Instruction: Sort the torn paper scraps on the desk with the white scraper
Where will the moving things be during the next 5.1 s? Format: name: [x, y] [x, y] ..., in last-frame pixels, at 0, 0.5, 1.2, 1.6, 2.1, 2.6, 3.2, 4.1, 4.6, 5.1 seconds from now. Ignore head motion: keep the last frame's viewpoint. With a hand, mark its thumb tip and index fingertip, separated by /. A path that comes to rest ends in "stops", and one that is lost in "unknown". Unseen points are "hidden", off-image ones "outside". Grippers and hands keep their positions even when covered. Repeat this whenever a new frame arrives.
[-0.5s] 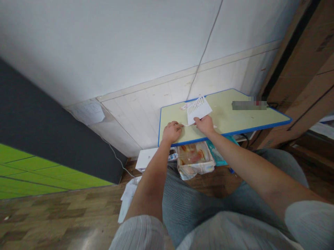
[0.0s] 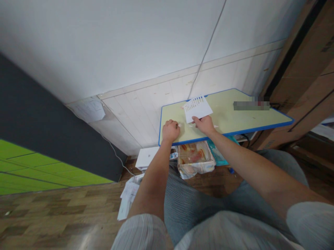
white slotted plastic scraper: [198, 110] [196, 110] [194, 111] [195, 111] [202, 110] [210, 114] [211, 120] [223, 120] [240, 135] [245, 135]
small pile of white paper scraps: [192, 125] [192, 125] [192, 125] [192, 125] [192, 125] [192, 125] [200, 127] [213, 130] hidden hidden
left hand: [176, 127]/[178, 126] [179, 128]/[181, 127] [180, 129]/[183, 128] [180, 129]/[184, 128] [178, 128]/[181, 126] [178, 127]/[179, 125] [178, 127]/[178, 126] [178, 127]/[178, 126] [177, 127]/[178, 123] [176, 127]/[176, 123]
right hand: [193, 117]/[192, 121] [191, 118]/[191, 123] [190, 120]/[190, 122] [191, 120]/[192, 123] [200, 116]/[198, 117] [206, 120]/[204, 122] [208, 126]/[207, 131] [227, 122]/[221, 122] [236, 133]/[234, 134] [238, 132]/[235, 133]

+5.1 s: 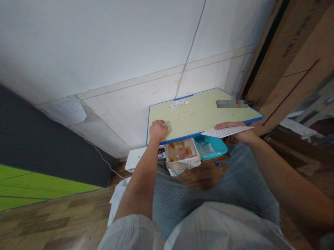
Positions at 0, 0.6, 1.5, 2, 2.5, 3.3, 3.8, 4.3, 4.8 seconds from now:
white slotted plastic scraper: [225, 131] [206, 122] [203, 98] [194, 100] [185, 106] [188, 99] [187, 94] [193, 89] [189, 102]
left hand: [164, 127]/[164, 123] [164, 126]/[164, 124] [163, 120]/[165, 120] [160, 110]/[161, 110] [161, 110]/[161, 110] [160, 110]/[160, 111] [160, 110]/[161, 110] stops
right hand: [219, 129]/[218, 130] [211, 126]/[214, 127] [201, 103]/[202, 102] [194, 105]/[194, 106] [185, 112]/[186, 114] [189, 103]/[191, 106] [187, 97]/[187, 97] [188, 96]/[191, 102] [186, 113]/[187, 111]

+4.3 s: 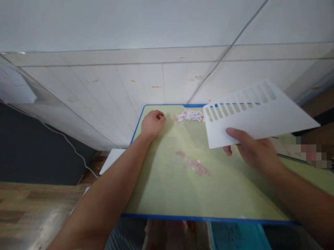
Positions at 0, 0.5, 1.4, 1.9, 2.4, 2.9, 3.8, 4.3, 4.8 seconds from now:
white slotted plastic scraper: [248, 115] [221, 131] [202, 173] [220, 142] [212, 142] [212, 132] [261, 167] [267, 170] [264, 169]
right hand: [227, 127]/[228, 139] [206, 150]/[210, 146] [201, 178]/[186, 163] [208, 160]/[205, 156] [213, 160]/[217, 161] [202, 158]/[206, 154] [247, 190]/[248, 175] [250, 195]/[250, 169] [224, 185]/[241, 203]

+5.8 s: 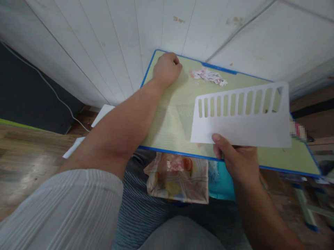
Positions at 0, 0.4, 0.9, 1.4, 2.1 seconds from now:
white slotted plastic scraper: [240, 118] [255, 125] [240, 128] [250, 131] [248, 126]
left hand: [178, 66]/[181, 67] [176, 66]/[180, 66] [183, 65]/[181, 66] [183, 65]/[181, 67] [174, 69]/[175, 70]
right hand: [211, 134]/[220, 153] [229, 138]/[220, 149] [222, 143]/[221, 157] [234, 143]/[232, 160] [234, 139]/[224, 153]

